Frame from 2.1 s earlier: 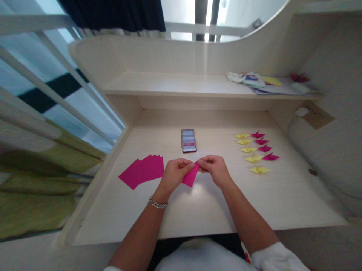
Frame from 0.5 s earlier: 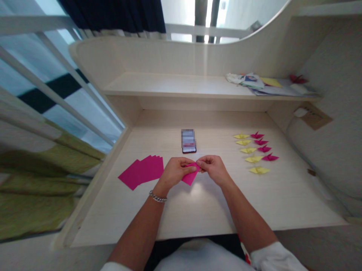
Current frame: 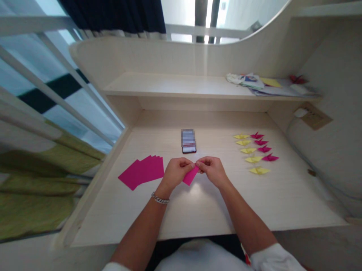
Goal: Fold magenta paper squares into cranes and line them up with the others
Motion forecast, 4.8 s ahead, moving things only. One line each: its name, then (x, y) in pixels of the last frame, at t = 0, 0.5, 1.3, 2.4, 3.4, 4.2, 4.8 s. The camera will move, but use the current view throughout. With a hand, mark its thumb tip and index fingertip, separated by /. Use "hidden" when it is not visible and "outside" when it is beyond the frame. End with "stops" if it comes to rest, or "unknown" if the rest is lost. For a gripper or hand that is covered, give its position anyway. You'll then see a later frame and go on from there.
folded magenta paper: (191, 175) (191, 173) (192, 171) (189, 182) (196, 171) (194, 175) (194, 179)
left hand: (196, 165)/(195, 168) (195, 165)/(194, 166) (193, 166)/(194, 167) (189, 174)/(191, 177) (192, 170)/(193, 171) (192, 172)/(193, 168) (191, 173)/(195, 172)
right hand: (196, 163)/(196, 165) (197, 163)/(197, 167) (198, 168)/(196, 169) (201, 173)/(200, 175) (204, 167)/(202, 166) (203, 171)/(200, 167) (204, 169)/(199, 170)

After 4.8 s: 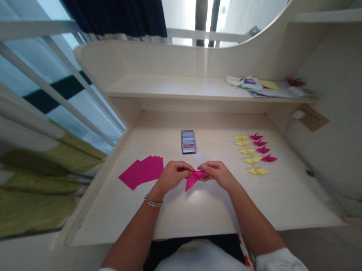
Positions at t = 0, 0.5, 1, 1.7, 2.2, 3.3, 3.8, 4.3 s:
left hand: (191, 173)/(194, 172) (189, 170)/(193, 169) (194, 171)/(195, 169) (194, 174)/(193, 168) (196, 174)/(194, 170) (196, 174)/(194, 170) (199, 174)/(197, 170) (196, 172)/(195, 170)
right hand: (203, 168)/(198, 169) (198, 174)/(195, 172) stops

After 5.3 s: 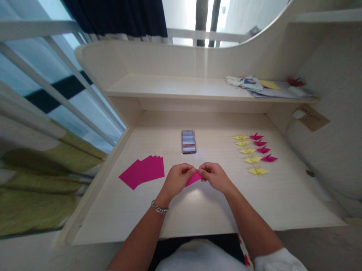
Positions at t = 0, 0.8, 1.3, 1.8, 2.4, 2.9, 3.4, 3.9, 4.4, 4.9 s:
folded magenta paper: (193, 178) (191, 176) (193, 173) (197, 182) (196, 174) (197, 171) (197, 168) (197, 169) (201, 168) (200, 174)
left hand: (196, 170)/(196, 175) (192, 169)/(192, 171) (190, 167)/(190, 169) (191, 177)/(194, 180) (192, 171)/(191, 170) (193, 168)/(191, 166) (199, 178)/(193, 166) (198, 177)/(194, 166) (197, 172)/(194, 165) (195, 170)/(193, 168)
right hand: (198, 172)/(199, 175) (203, 176)/(199, 179) (208, 171)/(206, 171) (203, 172)/(204, 175) (207, 163)/(206, 166) (202, 167)/(199, 165) (199, 172)/(196, 166) (199, 173)/(197, 167) (201, 170)/(197, 169) (198, 173)/(198, 165)

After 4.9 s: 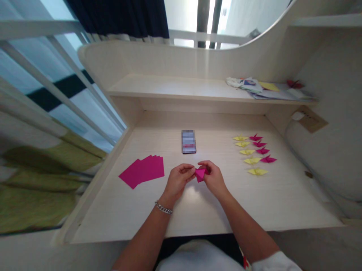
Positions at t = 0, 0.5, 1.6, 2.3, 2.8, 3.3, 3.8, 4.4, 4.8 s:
folded magenta paper: (200, 174) (201, 174) (196, 168) (197, 169) (198, 171) (199, 172) (196, 166) stops
right hand: (198, 173)/(198, 165) (198, 173)/(199, 166) (201, 167)/(201, 162) (202, 166)/(204, 161) (201, 167)/(203, 163) (200, 167)/(204, 162) (196, 174)/(201, 163) (201, 171)/(203, 165) (205, 167)/(208, 160)

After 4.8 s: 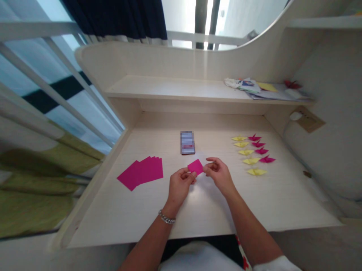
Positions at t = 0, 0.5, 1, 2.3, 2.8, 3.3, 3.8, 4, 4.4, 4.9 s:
folded magenta paper: (195, 167) (196, 169) (198, 172) (197, 173) (197, 174) (197, 175) (195, 176) stops
left hand: (198, 173)/(195, 171) (200, 177)/(196, 178) (187, 165)/(189, 170) (197, 171)/(197, 171) (196, 168)/(196, 168) (198, 171)/(197, 170) (194, 171)/(195, 170) (193, 171)/(195, 170) (193, 172)/(195, 171) (195, 174)/(197, 172)
right hand: (204, 168)/(207, 161) (199, 173)/(201, 165) (199, 175)/(201, 167) (198, 172)/(201, 178) (200, 170)/(199, 171) (199, 173)/(198, 171) (198, 175)/(197, 169) (199, 175)/(197, 170) (199, 177)/(198, 173) (199, 174)/(198, 172)

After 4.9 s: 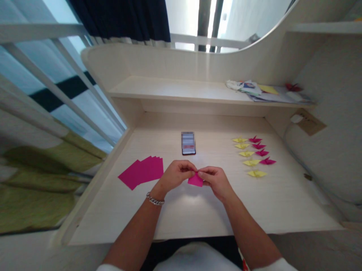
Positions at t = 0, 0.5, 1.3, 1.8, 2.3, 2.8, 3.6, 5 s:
left hand: (196, 174)/(197, 172) (193, 170)/(195, 168) (194, 167)/(191, 162) (196, 172)/(193, 167) (194, 170)/(192, 166) (195, 169)/(192, 166) (195, 169)/(193, 165) (195, 176)/(191, 168)
right hand: (199, 174)/(198, 172) (197, 175)/(197, 173) (196, 177)/(198, 174) (194, 179)/(197, 176) (194, 179)/(196, 176) (195, 178)/(197, 176) (196, 179)/(199, 175) (195, 180)/(195, 181)

